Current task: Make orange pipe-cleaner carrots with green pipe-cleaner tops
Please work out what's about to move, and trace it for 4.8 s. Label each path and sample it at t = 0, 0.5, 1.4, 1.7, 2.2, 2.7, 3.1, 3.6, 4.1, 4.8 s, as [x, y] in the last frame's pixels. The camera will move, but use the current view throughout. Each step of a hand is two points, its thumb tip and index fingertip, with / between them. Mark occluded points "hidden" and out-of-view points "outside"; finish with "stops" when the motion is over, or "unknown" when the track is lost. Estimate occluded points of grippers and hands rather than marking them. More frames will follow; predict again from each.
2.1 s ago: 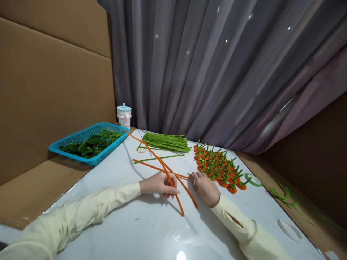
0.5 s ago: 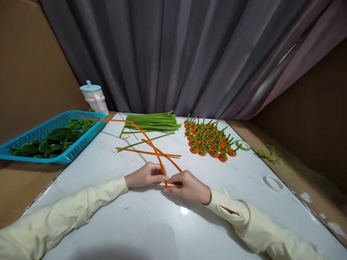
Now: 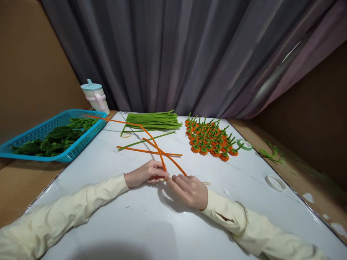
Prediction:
long orange pipe cleaner: [149, 134] [151, 132] [151, 137] [151, 138] [150, 139] [138, 138] [120, 128] [139, 114] [156, 125] [257, 185]
wooden stick: [187, 182] [187, 182] [170, 177] [171, 180] [172, 179] [171, 152] [133, 77] [126, 108] [190, 171] [183, 91]
left hand: [171, 173]/[164, 177] [168, 170]/[155, 174] [169, 178]/[168, 181] [169, 181]/[166, 184] [169, 180]/[163, 184] [163, 154]/[160, 159] [101, 93]/[108, 110] [112, 108]/[115, 122] [145, 151]/[147, 155] [158, 95]/[159, 106]
right hand: [174, 185]/[166, 178] [175, 185]/[166, 177] [175, 182]/[169, 176] [170, 180]/[173, 181] [174, 180]/[173, 185] [171, 165]/[171, 154] [115, 142]/[119, 130] [135, 102]/[140, 114] [155, 119]/[169, 129] [161, 116]/[167, 128]

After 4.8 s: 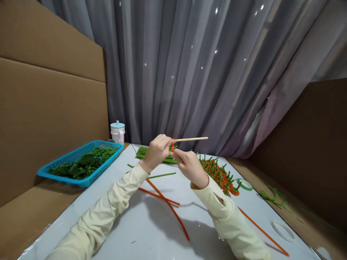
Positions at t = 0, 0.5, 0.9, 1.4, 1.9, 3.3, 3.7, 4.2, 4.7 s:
long orange pipe cleaner: [241, 211] [261, 211] [252, 211] [240, 214] [240, 189] [208, 201] [237, 223] [235, 221] [230, 216]
wooden stick: [187, 139] [197, 168] [203, 149] [182, 152] [189, 180] [196, 216] [184, 192] [171, 187] [178, 234]
left hand: [172, 140]/[171, 147] [184, 158]/[176, 166] [180, 147]/[174, 160] [171, 152]/[171, 156] [178, 166]/[174, 173] [174, 186]/[170, 196] [169, 187]/[172, 186] [155, 186]/[162, 189] [167, 203]/[163, 208]
right hand: [172, 153]/[176, 162] [190, 152]/[197, 161] [182, 154]/[187, 161] [171, 157]/[175, 165] [182, 169]/[188, 173] [178, 188]/[186, 199] [169, 191]/[171, 203] [170, 195]/[173, 208] [176, 201]/[183, 211]

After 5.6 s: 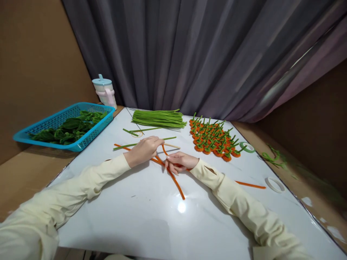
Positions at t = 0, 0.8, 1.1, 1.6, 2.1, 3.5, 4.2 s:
long orange pipe cleaner: [237, 182] [239, 183] [238, 183] [189, 166] [188, 167] [190, 168] [191, 169]
wooden stick: [170, 146] [180, 180] [186, 163] [185, 147] [184, 141] hidden [189, 156]
left hand: [154, 146]/[164, 146] [167, 165]/[160, 169] [172, 159]/[165, 166] [171, 150]/[167, 158] [167, 146]/[166, 152] [156, 154]/[154, 161] [171, 154]/[171, 157]
right hand: [166, 157]/[166, 167] [174, 155]/[179, 163] [176, 149]/[175, 157] [177, 147]/[169, 149] [172, 149]/[171, 156] [175, 162]/[179, 168] [174, 153]/[177, 160]

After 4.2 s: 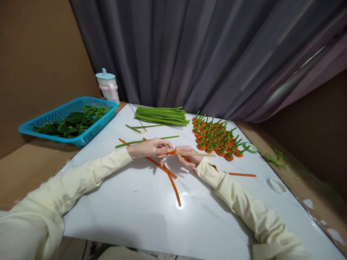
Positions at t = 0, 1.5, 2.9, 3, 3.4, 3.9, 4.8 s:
long orange pipe cleaner: [194, 167] [181, 165] [237, 178] [236, 178] [188, 167] [191, 163] [195, 167]
wooden stick: [192, 154] [181, 150] [188, 151] [186, 151] [180, 147] [174, 151] [179, 175]
left hand: [174, 152]/[174, 155] [168, 145]/[170, 149] [173, 150]/[176, 145] [171, 149]/[174, 148] [166, 144]/[169, 144] [160, 148]/[168, 150] [167, 157]/[166, 164]
right hand: [177, 151]/[179, 157] [170, 155]/[173, 166] [172, 154]/[174, 163] [171, 154]/[174, 164] [171, 157]/[172, 167] [180, 155]/[181, 164] [181, 157]/[185, 164]

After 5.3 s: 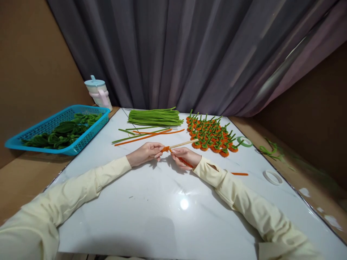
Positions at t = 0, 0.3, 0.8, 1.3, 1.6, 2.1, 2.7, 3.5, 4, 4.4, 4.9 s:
long orange pipe cleaner: [187, 164] [186, 168] [167, 157] [168, 155] [169, 162] [169, 169] [182, 162] [170, 154] [170, 158] [203, 157] [211, 162]
wooden stick: [180, 144] [178, 145] [173, 153] [170, 154] [169, 159] [174, 185] [182, 147] [179, 151] [174, 154] [173, 159] [179, 165]
left hand: [164, 148]/[165, 151] [162, 145]/[166, 145] [156, 151]/[164, 152] [155, 151]/[161, 154] [150, 157]/[158, 159] [158, 165]/[160, 173] [165, 150]/[168, 150] [162, 155]/[169, 150] [158, 156]/[168, 153] [159, 156]/[167, 157] [164, 160]/[167, 162]
right hand: [172, 151]/[175, 158] [168, 154]/[172, 162] [164, 159]/[169, 168] [169, 158]/[172, 168] [169, 163]/[173, 173] [169, 165]/[177, 172] [169, 152]/[172, 158] [165, 158]/[168, 168] [166, 160]/[172, 169] [176, 159]/[174, 160] [170, 157]/[176, 164]

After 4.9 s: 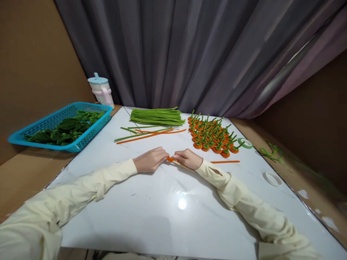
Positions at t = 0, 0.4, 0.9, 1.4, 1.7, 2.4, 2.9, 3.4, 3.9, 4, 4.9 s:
long orange pipe cleaner: [213, 162] [213, 162] [181, 165] [179, 165] [181, 167] [169, 161] [202, 168] [214, 175] [213, 174] [211, 174] [209, 175]
wooden stick: [181, 165] [184, 167] [181, 152] [180, 148] [178, 148] [169, 162] [170, 164] [176, 171] [179, 158] [179, 156] [177, 155]
left hand: [166, 159]/[169, 161] [168, 162]/[167, 163] [167, 155]/[169, 153] [165, 154]/[170, 150] [166, 153]/[169, 150] [165, 158]/[169, 159] [166, 158]/[165, 162] [165, 158]/[159, 165] [166, 150]/[163, 158] [167, 150]/[165, 158] [167, 153]/[169, 155]
right hand: [172, 156]/[178, 163] [172, 159]/[178, 167] [169, 153]/[172, 164] [170, 151]/[169, 161] [168, 155]/[168, 164] [171, 168]/[168, 166] [171, 167]/[170, 166] [167, 158]/[169, 167] [168, 159]/[166, 164] [169, 158]/[166, 163] [169, 160]/[167, 160]

